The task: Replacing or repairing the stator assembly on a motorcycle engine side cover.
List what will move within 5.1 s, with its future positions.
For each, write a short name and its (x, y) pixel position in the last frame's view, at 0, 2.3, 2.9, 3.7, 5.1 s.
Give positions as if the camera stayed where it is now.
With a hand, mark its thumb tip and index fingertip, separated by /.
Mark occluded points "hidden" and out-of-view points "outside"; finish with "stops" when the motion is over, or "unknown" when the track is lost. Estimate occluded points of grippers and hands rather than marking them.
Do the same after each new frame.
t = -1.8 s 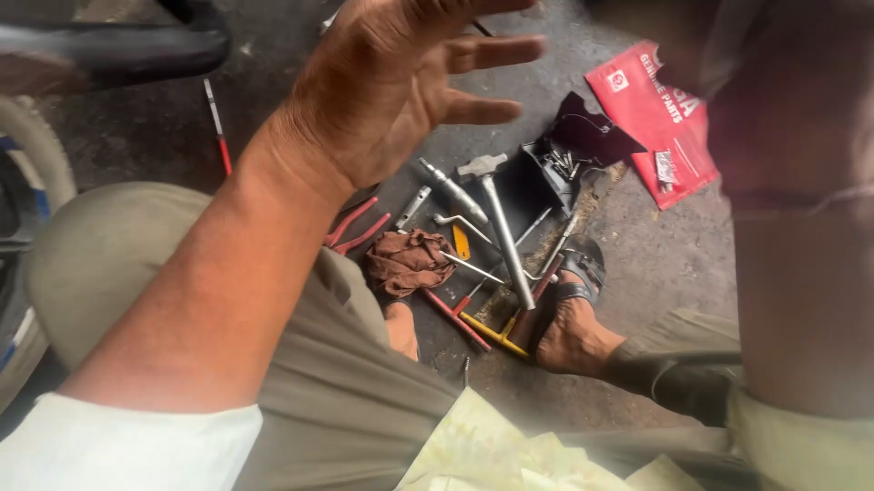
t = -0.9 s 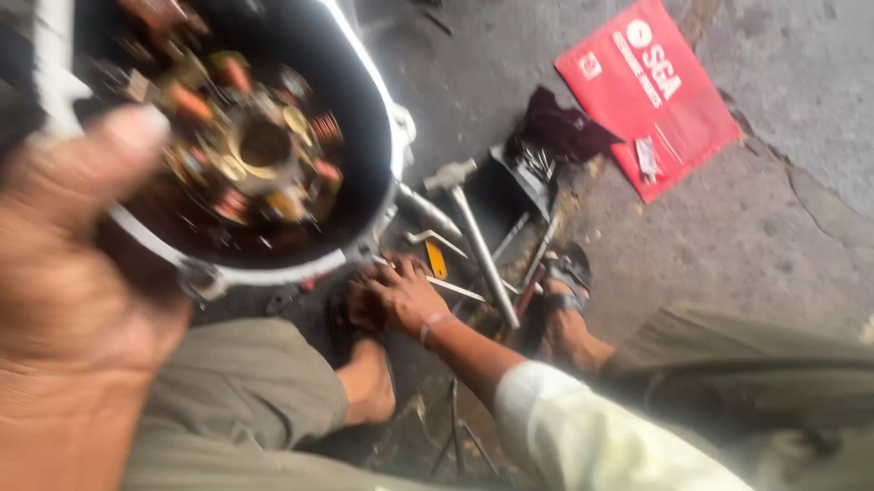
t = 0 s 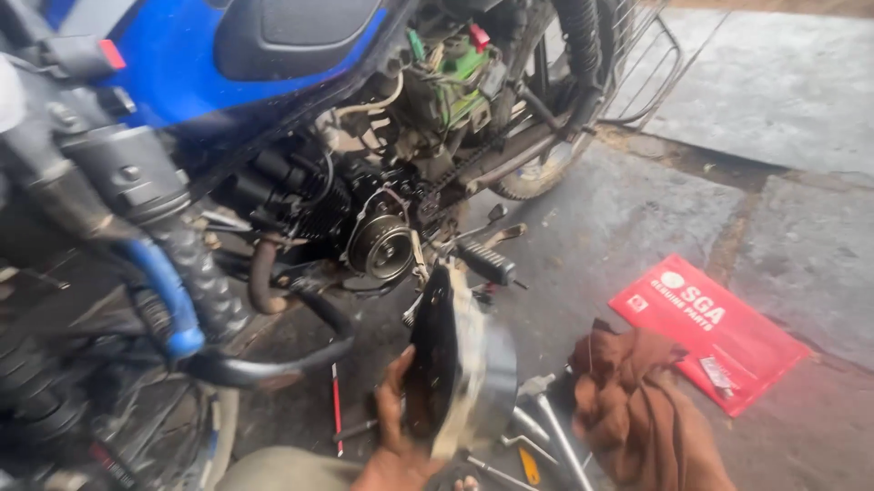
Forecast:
engine side cover with stator coils: (457, 361) (530, 425) (446, 384) (440, 425) (563, 472)
brown cloth rag: (631, 402) (618, 445) outside outside hidden
left hand: (411, 352)/(454, 351) (496, 391)/(497, 380) (428, 368)/(409, 350) (428, 432)/(410, 402) (534, 466)/(540, 437)
right hand: (649, 373)/(601, 375) (571, 486)/(556, 432) outside outside unknown

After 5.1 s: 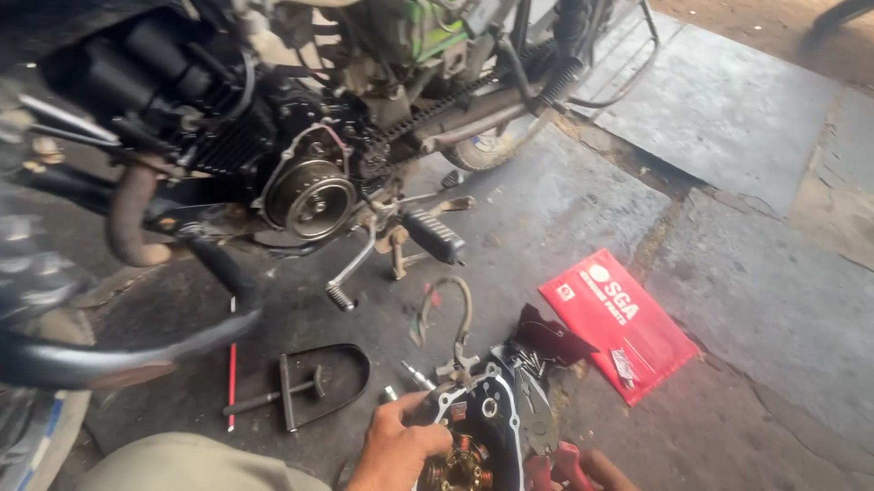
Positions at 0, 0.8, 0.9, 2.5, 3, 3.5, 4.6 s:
engine side cover with stator coils: (471, 443) (495, 455) (494, 452) (489, 455) (482, 458) stops
red-handled pliers: hidden (553, 428) (542, 424) (541, 405) (556, 403) (565, 415) (577, 439)
left hand: (443, 437)/(453, 405) (463, 481)/(469, 453) (467, 471)/(477, 448) (456, 463)/(470, 435) unknown

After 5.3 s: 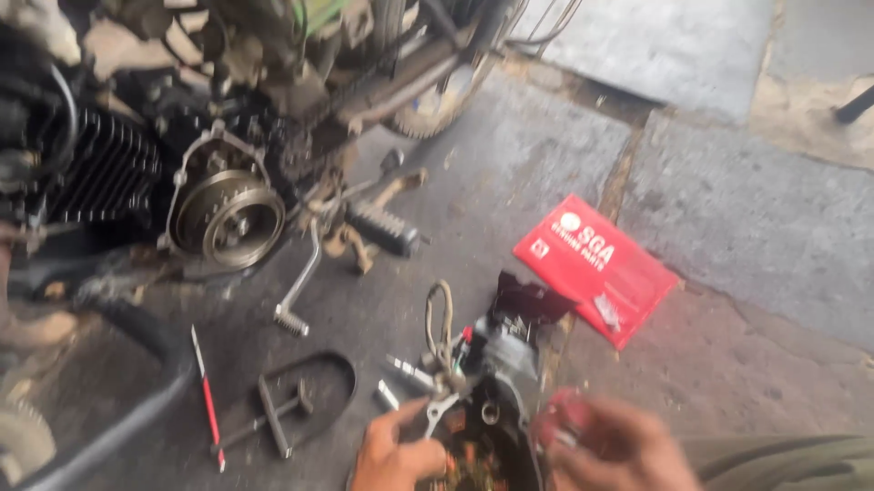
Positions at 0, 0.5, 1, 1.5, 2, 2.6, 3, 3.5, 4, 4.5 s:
engine side cover with stator coils: hidden hidden (481, 478) outside (495, 488) outside outside outside outside outside
red-handled pliers: (557, 416) (555, 415) (593, 416) (614, 401) hidden hidden hidden hidden hidden hidden
right hand: (562, 451)/(555, 430) (555, 456)/(554, 418) (583, 474)/(579, 432) (597, 430)/(586, 384) (547, 454)/(542, 429) (512, 468)/(500, 444) (524, 447)/(520, 436) (614, 425)/(608, 419) (542, 448)/(531, 420) (506, 462)/(501, 449)

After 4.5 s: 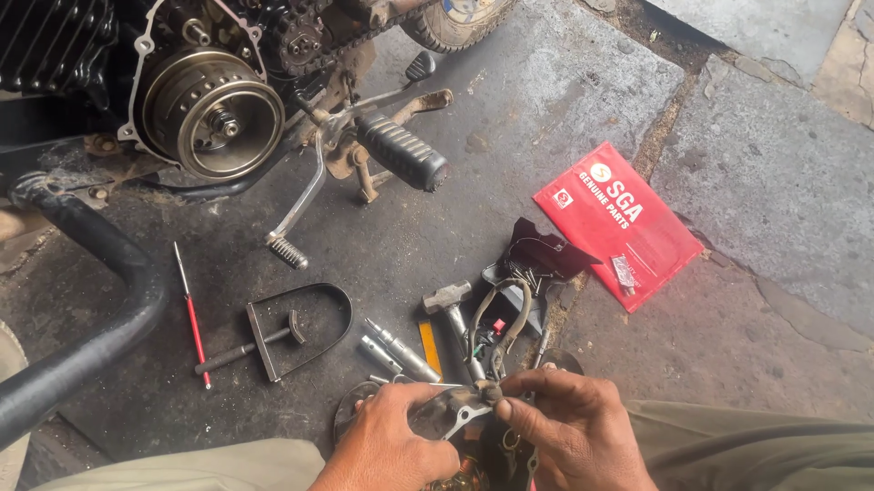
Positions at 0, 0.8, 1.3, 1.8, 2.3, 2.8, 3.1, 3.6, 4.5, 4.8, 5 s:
engine side cover with stator coils: (485, 443) (489, 454) (475, 468) (469, 471) (480, 461) (487, 454) (481, 457) (482, 460) (490, 448) (472, 431) (454, 421)
left hand: (451, 456)/(435, 403) (448, 464)/(436, 407) (454, 474)/(448, 432) (444, 466)/(455, 453) (440, 464)/(441, 446) (452, 487)/(444, 483) (450, 488)/(446, 484) outside/(447, 485) (447, 480)/(446, 478) (430, 443)/(439, 414) (414, 425)/(418, 396)
right hand: (505, 409)/(501, 393) (517, 423)/(513, 397) (529, 459)/(502, 404) (521, 467)/(497, 407) (531, 359)/(527, 356) (518, 425)/(508, 398) (531, 447)/(501, 399) (514, 431)/(495, 402) (609, 368)/(592, 361) (598, 366)/(577, 357) (571, 367)/(561, 346)

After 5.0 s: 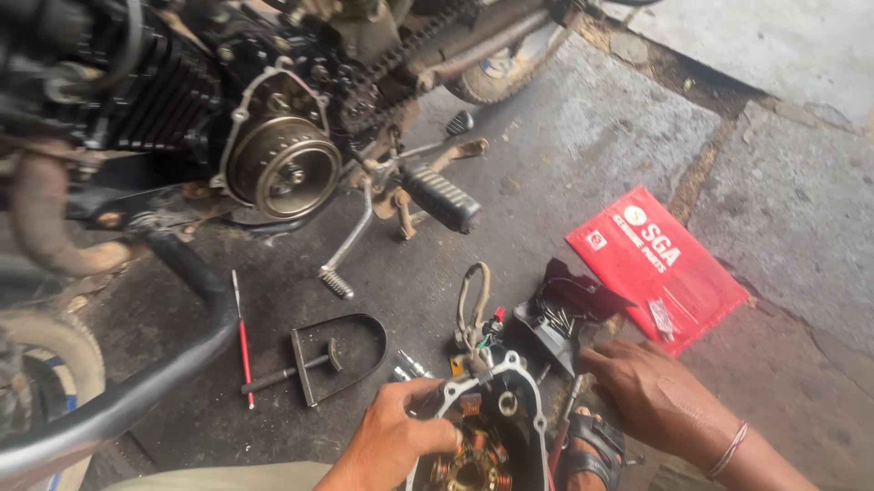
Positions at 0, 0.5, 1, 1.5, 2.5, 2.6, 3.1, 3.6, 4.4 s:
engine side cover with stator coils: (485, 436) (441, 402) (441, 382) (455, 380) (470, 383) (469, 382) (473, 376) (473, 371) (469, 400)
red-handled pliers: (557, 450) (557, 450) (557, 450) (570, 454) (596, 461) (593, 464) (577, 453) (582, 460) (572, 474)
left hand: (447, 436)/(450, 411) (417, 386)/(420, 367) (410, 387)/(405, 356) (414, 377)/(423, 345) (428, 385)/(430, 358) (429, 384)/(432, 359) (428, 376)/(433, 354) (427, 374)/(429, 354) (418, 384)/(426, 363)
right hand: (599, 392)/(589, 370) (560, 404)/(558, 380) (548, 407)/(542, 395) (533, 442)/(565, 432) outside/(622, 476) outside/(626, 472) (628, 478)/(615, 466) (620, 488)/(609, 456) (637, 487)/(611, 472)

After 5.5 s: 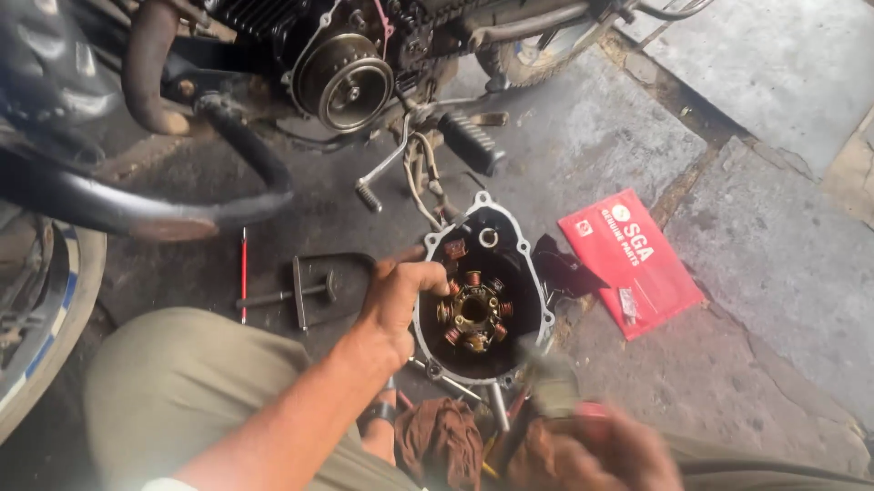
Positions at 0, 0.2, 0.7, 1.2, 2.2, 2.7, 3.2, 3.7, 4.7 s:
engine side cover with stator coils: (478, 297) (477, 301) (480, 316) (478, 308) (472, 287) (468, 293) (473, 297) stops
red-handled pliers: (563, 402) (588, 423) (542, 427) (531, 427) (559, 394) (558, 396) (530, 403) (522, 401) (596, 405)
left hand: (435, 296)/(443, 279) (437, 293)/(448, 280) (441, 291)/(453, 269) (441, 292)/(453, 262) (431, 277)/(439, 253) (435, 279)/(445, 263) (437, 280)/(451, 254) (433, 277)/(443, 254) (427, 287)/(443, 266)
right hand: (572, 485)/(563, 465) (570, 446)/(556, 431) (571, 459)/(575, 433) (569, 435)/(551, 422) (572, 424)/(574, 408) (559, 429)/(556, 409) (557, 419)/(561, 397) (571, 411)/(565, 397) (576, 434)/(580, 416)

